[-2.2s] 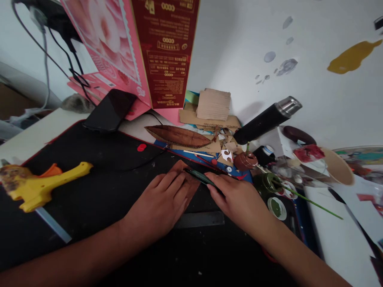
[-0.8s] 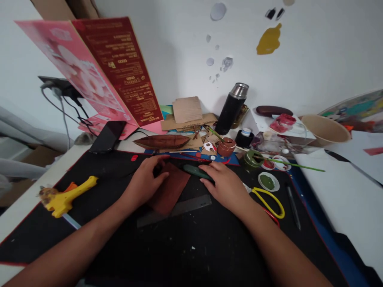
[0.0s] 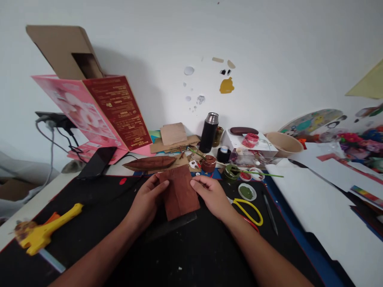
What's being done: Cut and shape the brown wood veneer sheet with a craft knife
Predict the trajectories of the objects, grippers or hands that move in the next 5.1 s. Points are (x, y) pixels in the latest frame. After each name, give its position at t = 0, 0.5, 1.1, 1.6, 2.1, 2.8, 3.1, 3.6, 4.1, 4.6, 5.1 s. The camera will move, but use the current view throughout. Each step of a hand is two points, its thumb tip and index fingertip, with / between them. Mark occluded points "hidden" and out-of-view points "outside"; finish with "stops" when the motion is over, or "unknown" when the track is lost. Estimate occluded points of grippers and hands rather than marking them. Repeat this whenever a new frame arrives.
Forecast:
brown wood veneer sheet: (178, 192) (177, 201) (180, 210) (180, 210) (181, 210) (181, 210) (181, 210) (179, 213) (180, 211) stops
left hand: (172, 180)/(170, 174) (176, 188)/(177, 179) (177, 188)/(174, 191) (176, 189)/(175, 190) (178, 192)/(180, 191) (180, 194)/(181, 192) (180, 193)/(182, 191) (179, 196)/(183, 191) (178, 195)/(182, 190) (180, 193)/(181, 189) (180, 195)/(182, 194)
right hand: (190, 181)/(187, 185) (185, 185)/(184, 189) (181, 193)/(185, 200) (178, 196)/(177, 193) (179, 195)/(178, 196) (179, 196)/(185, 201) (179, 196)/(185, 201) (178, 197)/(183, 202) (178, 197)/(182, 201) (178, 198)/(180, 199) (179, 198)/(179, 199)

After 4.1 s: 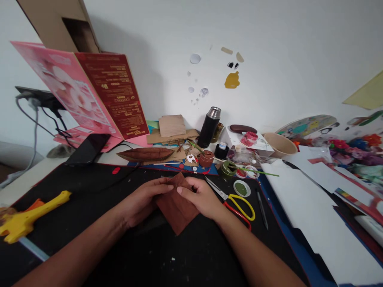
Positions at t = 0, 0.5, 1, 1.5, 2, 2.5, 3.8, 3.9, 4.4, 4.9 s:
left hand: (176, 189)/(179, 184) (177, 187)/(178, 183) (177, 189)/(179, 188) (177, 188)/(178, 188) (175, 188)/(172, 181) (174, 185)/(173, 182) (171, 184)/(171, 185) (171, 184)/(171, 185) (174, 180)/(172, 172) (173, 186)/(173, 182)
right hand: (176, 190)/(179, 195) (175, 191)/(177, 193) (176, 192)/(175, 192) (176, 192)/(176, 192) (177, 188)/(181, 193) (178, 188)/(181, 193) (176, 191)/(179, 196) (176, 191)/(180, 196) (179, 187)/(176, 187) (180, 183)/(180, 187)

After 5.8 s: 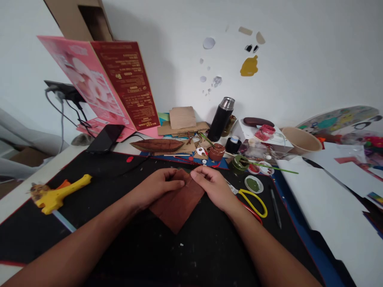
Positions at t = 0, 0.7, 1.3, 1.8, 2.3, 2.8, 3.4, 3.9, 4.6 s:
left hand: (189, 185)/(189, 182) (187, 181)/(187, 178) (187, 183)/(185, 181) (187, 185)/(188, 181) (187, 185)/(190, 181) (187, 186)/(189, 183) (188, 187)/(190, 184) (185, 181)/(184, 169) (183, 178)/(186, 179)

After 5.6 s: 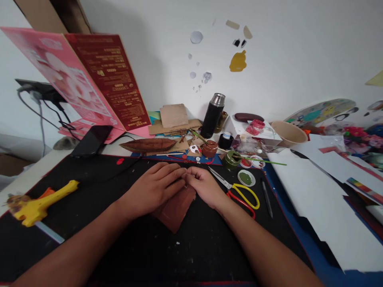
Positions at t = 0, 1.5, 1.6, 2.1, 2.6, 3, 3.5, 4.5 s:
brown wood veneer sheet: (174, 204) (172, 198) (172, 198) (172, 198) (170, 197) (179, 184) (179, 189) (163, 154)
left hand: (178, 187)/(187, 181) (176, 179)/(180, 176) (176, 179)/(180, 176) (177, 180)/(180, 177) (174, 170)/(174, 170) (172, 164)/(169, 165) (174, 168)/(172, 173) (155, 150)/(152, 150)
right hand: (178, 174)/(185, 182) (181, 172)/(182, 179) (181, 172)/(182, 179) (182, 171)/(183, 179) (180, 172)/(181, 180) (182, 171)/(179, 175) (179, 177)/(181, 183) (196, 160)/(194, 163)

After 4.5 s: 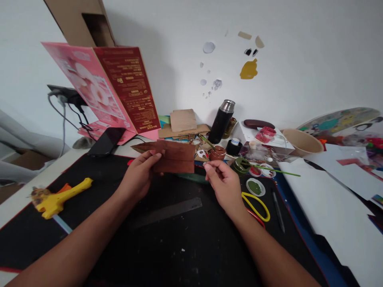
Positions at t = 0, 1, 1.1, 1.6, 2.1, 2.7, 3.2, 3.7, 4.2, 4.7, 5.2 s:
brown wood veneer sheet: (172, 157) (196, 166) (197, 167) (199, 166) (198, 167) (197, 169) (196, 170) (196, 169) (186, 171) (188, 195) (185, 184)
left hand: (165, 154)/(161, 153) (190, 178)/(188, 178) (190, 179)/(188, 178) (190, 180)/(188, 180) (188, 180)/(185, 181) (189, 179)/(183, 183) (189, 179)/(183, 183) (189, 179)/(184, 182) (176, 163)/(173, 171) (181, 172)/(179, 174) (172, 158)/(181, 163)
right hand: (204, 165)/(203, 168) (190, 178)/(191, 178) (190, 179)/(191, 178) (191, 179)/(192, 179) (191, 181)/(192, 180) (191, 183)/(191, 183) (190, 183)/(189, 184) (190, 184)/(189, 184) (202, 168)/(202, 171) (207, 165)/(206, 166) (196, 172)/(197, 178)

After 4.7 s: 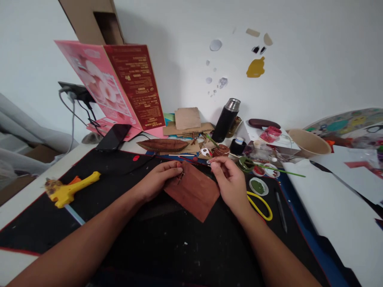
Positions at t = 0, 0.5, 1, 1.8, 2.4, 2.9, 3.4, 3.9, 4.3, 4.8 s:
brown wood veneer sheet: (191, 191) (189, 180) (182, 176) (181, 189) (181, 190) (182, 194) stops
left hand: (185, 168)/(183, 170) (177, 154)/(185, 160) (182, 164)/(182, 161) (187, 177)/(190, 169) (189, 176)/(191, 170) (192, 179)/(193, 173) (192, 180)/(194, 174) (195, 181)/(194, 177) (195, 177)/(193, 178) (195, 177)/(192, 180)
right hand: (211, 163)/(210, 164) (200, 169)/(201, 175) (195, 173)/(197, 179) (197, 171)/(197, 176) (201, 172)/(200, 172) (192, 180)/(190, 173) (194, 179)/(194, 174) (196, 177)/(195, 177) stops

